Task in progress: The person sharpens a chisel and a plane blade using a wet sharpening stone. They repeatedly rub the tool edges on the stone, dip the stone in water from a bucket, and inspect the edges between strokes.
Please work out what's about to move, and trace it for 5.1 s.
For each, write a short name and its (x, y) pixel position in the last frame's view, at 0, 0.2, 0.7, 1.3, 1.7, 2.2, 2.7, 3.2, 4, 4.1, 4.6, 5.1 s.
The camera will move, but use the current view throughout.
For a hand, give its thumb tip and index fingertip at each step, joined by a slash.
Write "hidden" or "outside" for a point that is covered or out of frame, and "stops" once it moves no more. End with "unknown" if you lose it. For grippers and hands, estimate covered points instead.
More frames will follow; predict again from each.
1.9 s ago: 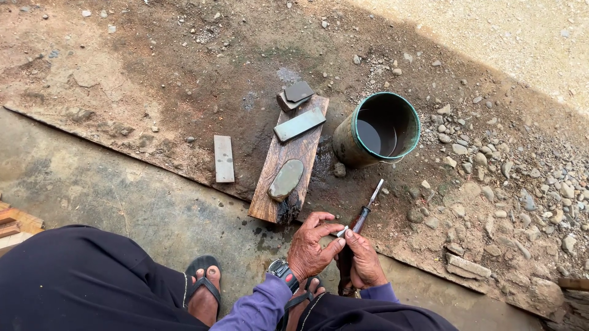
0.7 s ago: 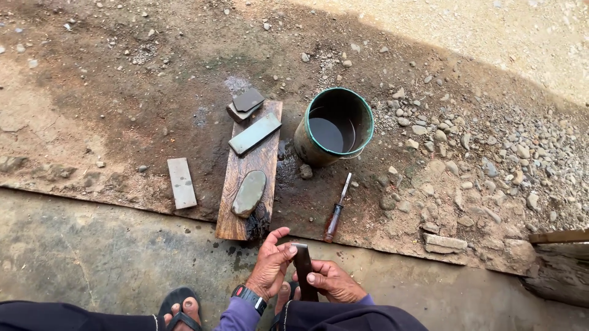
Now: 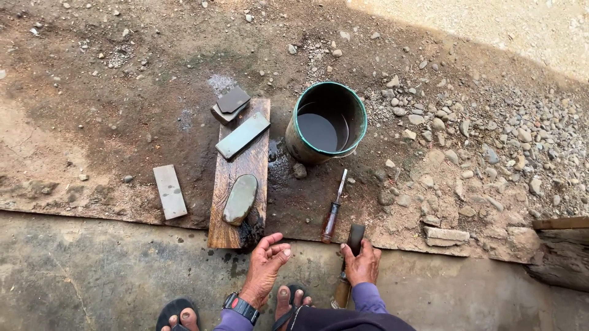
wide dark-bladed chisel: (349, 265) (349, 263) (357, 237) stops
narrow chisel with reddish handle: (335, 205) (335, 205) (334, 204) (377, 155) (354, 128) (353, 133) (347, 133) (347, 133) (344, 135) (345, 138) (345, 131) (330, 167)
oval greenish sharpening stone: (240, 199) (240, 199) (240, 199) (240, 199) (240, 199) (239, 198) (253, 175) (256, 164) stops
thin dark gray sharpening stone: (233, 99) (233, 99) (233, 99) (233, 99) (233, 99) (233, 99) (233, 99) (233, 99) (233, 99) (233, 99) (235, 97) (229, 192)
left hand: (288, 252)/(282, 236) (289, 253)/(282, 237) (276, 244)/(271, 232) (270, 245)/(265, 235) (248, 236)/(240, 228) (237, 205)/(210, 188) (259, 188)/(239, 164) (238, 155)/(224, 133) (240, 156)/(222, 146) (240, 151)/(222, 140) (239, 111)/(221, 95) (240, 196)/(214, 186)
right hand: (343, 247)/(362, 240) (344, 248)/(362, 239) (327, 202)/(341, 198) (370, 131)/(363, 134) (327, 124)/(327, 124) (324, 127)/(329, 130) (319, 125)/(321, 130) (320, 127)/(321, 130) (317, 129)/(320, 134) (317, 129)/(320, 133) (317, 125)/(316, 120) (306, 151)/(290, 136)

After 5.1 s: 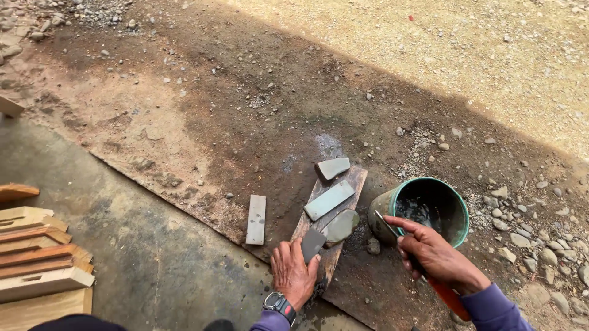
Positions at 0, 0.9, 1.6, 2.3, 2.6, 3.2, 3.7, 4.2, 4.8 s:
narrow chisel with reddish handle: (420, 266) (326, 301) (313, 327) (320, 327) (317, 320) (318, 325) (327, 288) (323, 323) (319, 325)
thin dark gray sharpening stone: (311, 245) (301, 261) (302, 260) (303, 256) (301, 249) (300, 256) stops
left hand: (319, 252)/(301, 234) (296, 274)/(289, 268) (297, 274)/(292, 271) (297, 276)/(293, 272) (296, 273)/(292, 270) (295, 269)/(290, 266) (295, 275)/(290, 271) stops
right hand: (400, 240)/(386, 218) (312, 280)/(310, 260) (306, 284)/(310, 265) (313, 277)/(316, 259) (309, 274)/(312, 257) (312, 277)/(315, 258) (316, 266)/(320, 249) (317, 276)/(321, 257) (312, 276)/(316, 258)

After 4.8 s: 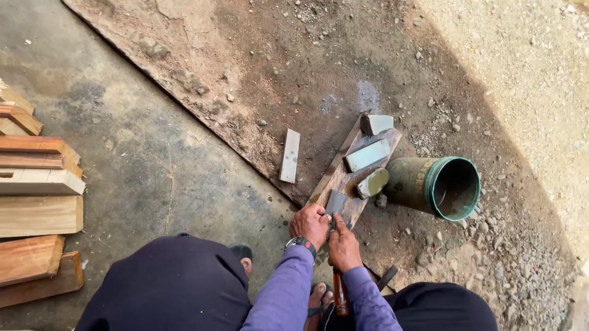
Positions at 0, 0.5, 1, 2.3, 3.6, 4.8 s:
narrow chisel with reddish handle: (338, 266) (341, 255) (345, 249) (346, 237) (344, 260) (341, 272)

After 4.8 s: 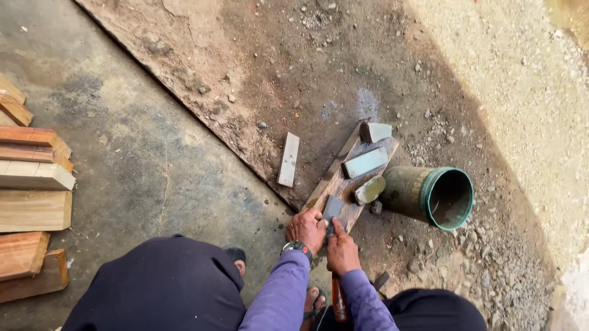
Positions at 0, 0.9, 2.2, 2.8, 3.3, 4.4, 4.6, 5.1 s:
narrow chisel with reddish handle: (336, 272) (336, 267) (344, 248) (344, 240) (339, 261) (357, 268) stops
thin dark gray sharpening stone: (332, 209) (334, 203) (333, 209) (333, 205) (334, 205) (350, 216) stops
left hand: (326, 218)/(320, 214) (327, 219)/(321, 214) (326, 220)/(320, 216) (326, 221)/(320, 215) (324, 222)/(320, 216) (379, 234)/(375, 232) (381, 233)/(376, 236) (368, 214)/(371, 229)
right hand: (338, 228)/(339, 212) (338, 224)/(341, 209) (339, 221)/(340, 206) (338, 216)/(339, 201) (335, 220)/(337, 205) (368, 240)/(357, 242) (369, 243)/(359, 249) (370, 246)/(357, 249)

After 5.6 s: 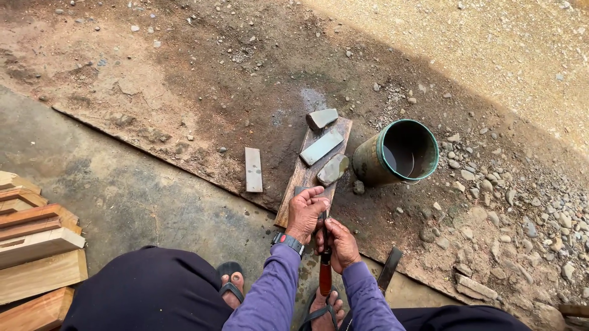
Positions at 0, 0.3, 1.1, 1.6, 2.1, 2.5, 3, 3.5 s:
narrow chisel with reddish handle: (326, 253) (329, 252) (321, 245) (321, 253) (320, 254) (320, 236) (319, 252) (318, 251)
left hand: (326, 199)/(324, 191) (311, 192)/(305, 183) (297, 214)/(292, 206) stops
right hand: (330, 221)/(320, 225) (325, 221)/(321, 208) (310, 217)/(308, 205) (311, 214)/(309, 205) (310, 212)/(309, 202) (311, 208)/(310, 199) (310, 211)/(308, 203) (309, 212)/(306, 201)

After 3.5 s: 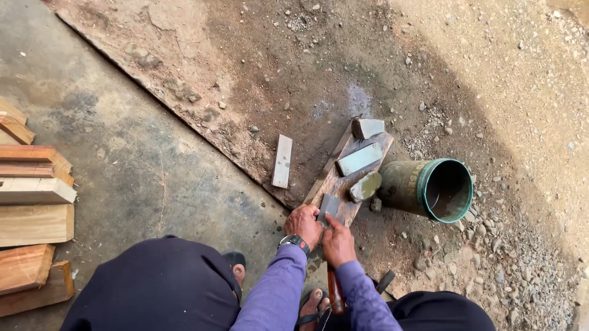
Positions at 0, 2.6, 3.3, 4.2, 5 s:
narrow chisel with reddish handle: (331, 264) (332, 233) (334, 242) (333, 262) (335, 251)

